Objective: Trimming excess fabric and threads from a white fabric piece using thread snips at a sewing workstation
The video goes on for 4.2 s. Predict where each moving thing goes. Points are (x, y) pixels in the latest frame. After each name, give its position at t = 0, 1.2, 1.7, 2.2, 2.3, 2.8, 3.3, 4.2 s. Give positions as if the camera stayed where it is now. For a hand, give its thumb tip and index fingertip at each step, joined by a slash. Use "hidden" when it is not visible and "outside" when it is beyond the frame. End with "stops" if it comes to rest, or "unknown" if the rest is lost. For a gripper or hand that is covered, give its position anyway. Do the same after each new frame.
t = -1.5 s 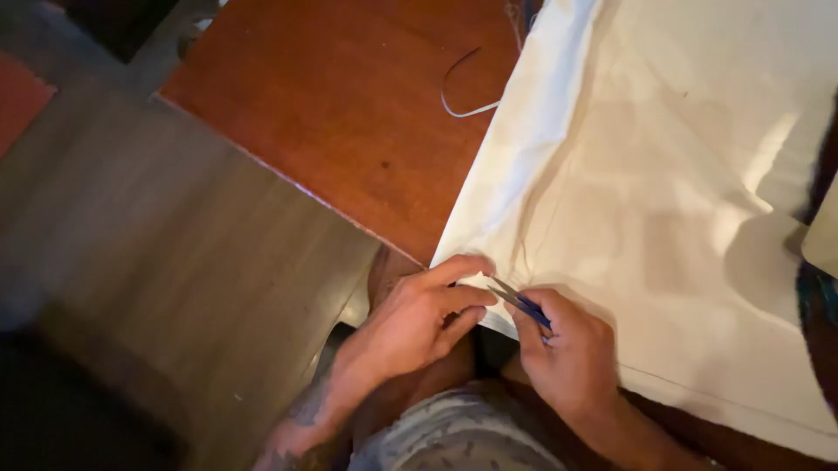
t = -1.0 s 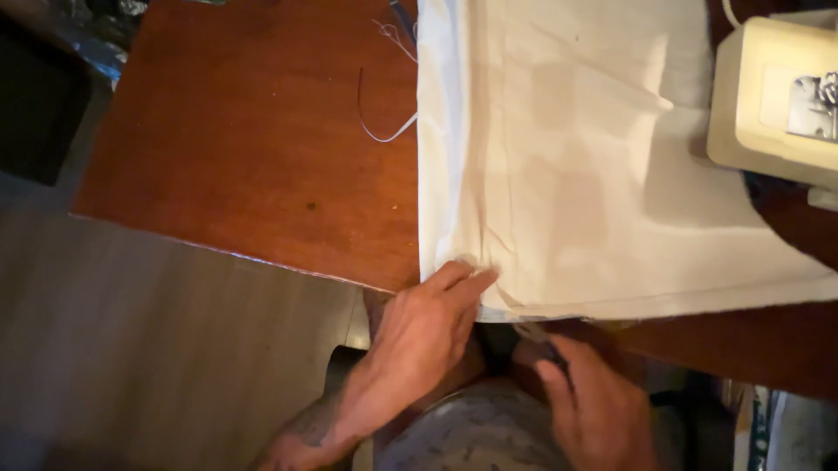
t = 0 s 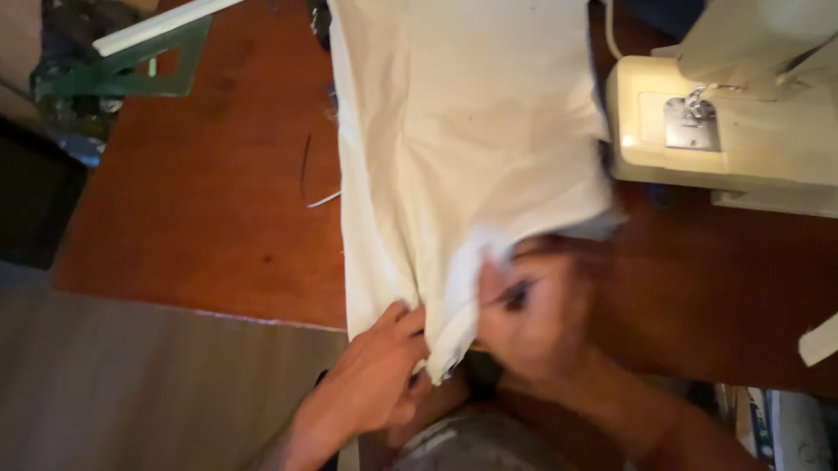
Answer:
white fabric piece: (465, 85) (531, 161) (515, 164) (361, 150) (359, 152) (373, 146) stops
blue thread snips: (515, 294) (706, 363) (690, 320) (569, 151) (568, 161) (586, 326) (563, 325) (547, 317)
left hand: (422, 380)/(417, 373) (568, 365)/(555, 355) (312, 15)/(293, 17) (133, 184)/(108, 177) (168, 179)/(113, 159) (530, 274)/(528, 271) (530, 285)/(552, 276) (522, 297)/(547, 270)
right hand: (486, 258)/(507, 273) (666, 320)/(719, 328) (673, 298)/(679, 292) (553, 151)/(588, 179) (545, 161)/(567, 159) (575, 325)/(587, 312) (550, 325)/(572, 308) (539, 325)/(552, 305)

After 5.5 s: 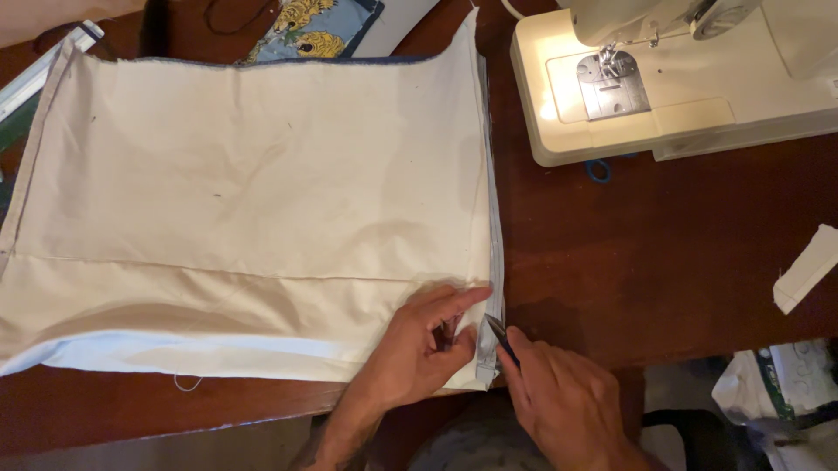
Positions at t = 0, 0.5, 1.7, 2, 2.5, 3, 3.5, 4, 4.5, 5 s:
blue thread snips: (504, 343) (545, 312) (523, 339) (512, 345) (504, 341) (500, 338) (499, 335) stops
left hand: (472, 331)/(493, 292) (474, 325)/(468, 276) (498, 341)/(496, 302) (487, 339)/(497, 304) (487, 341)/(495, 303) (487, 343)/(495, 303) (485, 342)/(496, 305) (485, 340)/(496, 303) (486, 341)/(497, 300) (484, 339)/(497, 291)
right hand: (498, 355)/(509, 332) (509, 316)/(530, 322) (522, 353)/(522, 317) (508, 351)/(515, 324) (504, 350)/(507, 329) (500, 346)/(507, 327) (501, 344)/(506, 326) (499, 344)/(505, 323) stops

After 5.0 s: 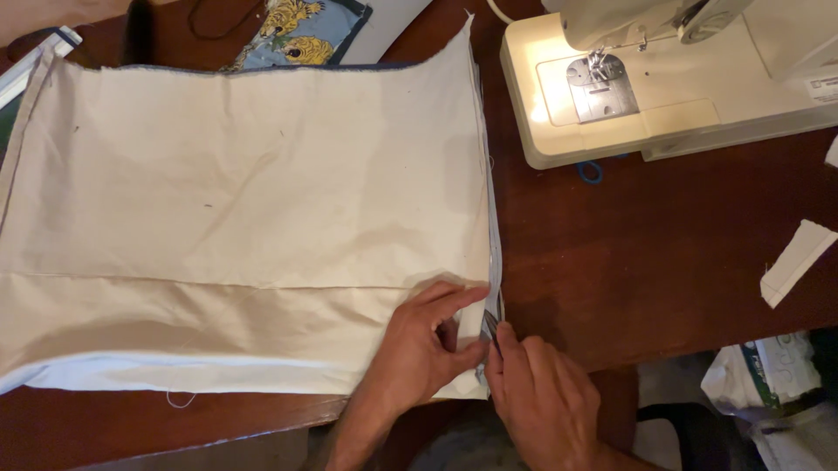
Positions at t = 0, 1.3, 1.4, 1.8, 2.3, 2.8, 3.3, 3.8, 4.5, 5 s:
blue thread snips: (494, 334) (493, 324) (493, 325) (501, 333) (506, 305) (523, 309) (516, 316) (511, 314) (500, 320) (496, 316)
left hand: (480, 342)/(493, 293) (478, 343)/(491, 292) (479, 342)/(491, 292) (486, 337)/(489, 290) (477, 313)/(487, 300) (492, 315)/(486, 289) (477, 315)/(484, 289) stops
right hand: (493, 342)/(500, 326) (492, 336)/(499, 319) (492, 336)/(500, 320) (495, 335)/(507, 313) (503, 312)/(520, 295) (514, 324)/(520, 292) (513, 330)/(517, 305) (513, 330)/(515, 308) (495, 337)/(510, 318) (492, 333)/(504, 318)

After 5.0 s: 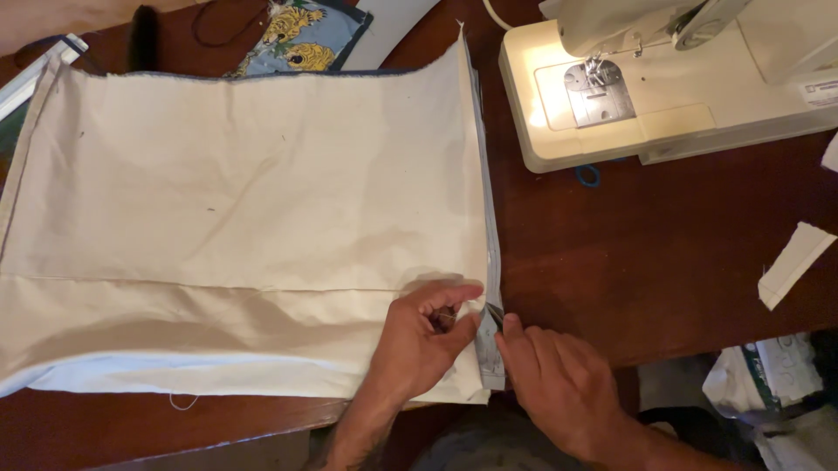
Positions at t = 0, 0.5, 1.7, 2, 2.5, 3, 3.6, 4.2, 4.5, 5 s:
blue thread snips: (499, 321) (545, 294) (520, 317) (510, 319) (507, 316) (507, 317) (504, 316) (505, 314) (504, 312) (541, 297)
left hand: (477, 314)/(484, 293) (480, 301)/(478, 296) (479, 301)/(490, 293) (481, 301)/(490, 292) (478, 301)/(489, 292) (480, 302)/(489, 294) (480, 301)/(489, 293) (479, 302)/(489, 292) (480, 301)/(489, 292) (491, 302)/(487, 298)
right hand: (495, 337)/(507, 322) (488, 300)/(514, 297) (524, 338)/(529, 295) (513, 338)/(519, 304) (511, 338)/(515, 308) (509, 337)/(516, 305) (506, 335)/(513, 306) (507, 333)/(515, 302) (508, 332)/(512, 302) (519, 308)/(542, 298)

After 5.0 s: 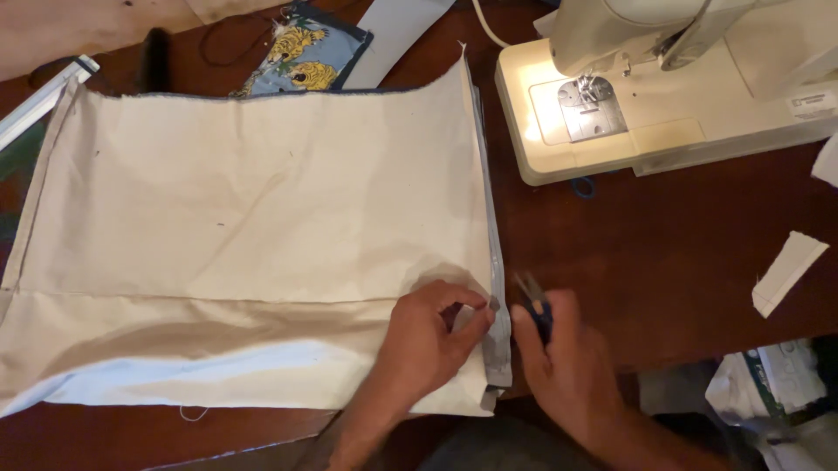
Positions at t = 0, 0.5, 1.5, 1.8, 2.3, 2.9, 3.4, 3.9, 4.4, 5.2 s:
blue thread snips: (538, 307) (540, 297) (526, 322) (524, 321) (514, 320) (513, 321) (512, 315) stops
left hand: (489, 313)/(485, 309) (474, 307)/(500, 297) (483, 307)/(504, 288) stops
right hand: (517, 318)/(539, 308) (511, 304)/(532, 311) (525, 344)/(527, 293) (519, 334)/(522, 299) (509, 333)/(516, 303) (509, 334)/(519, 302) (508, 327)/(513, 301) (507, 322)/(513, 301) stops

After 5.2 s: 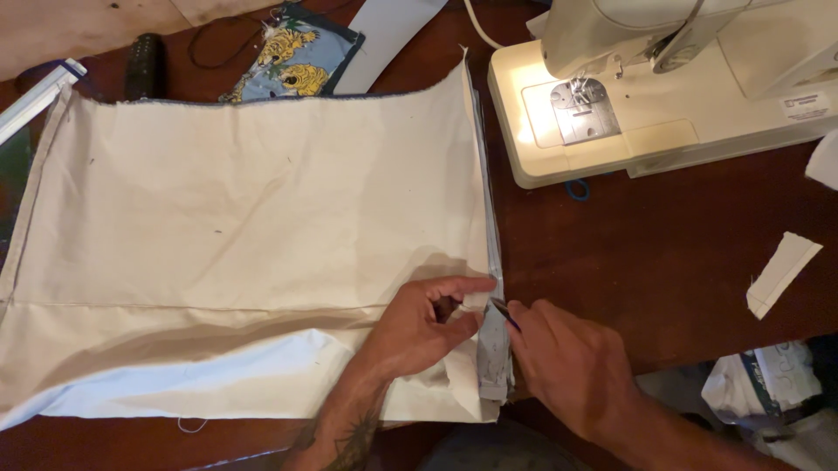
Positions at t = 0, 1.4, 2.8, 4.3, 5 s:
blue thread snips: (508, 317) (545, 331) (514, 317) (507, 315) (503, 311)
left hand: (480, 313)/(497, 288) (491, 309)/(499, 277) (487, 313)/(491, 271) stops
right hand: (506, 324)/(510, 306) (531, 338)/(546, 330) (510, 326)/(513, 301) (507, 327)/(512, 301) (502, 326)/(507, 301)

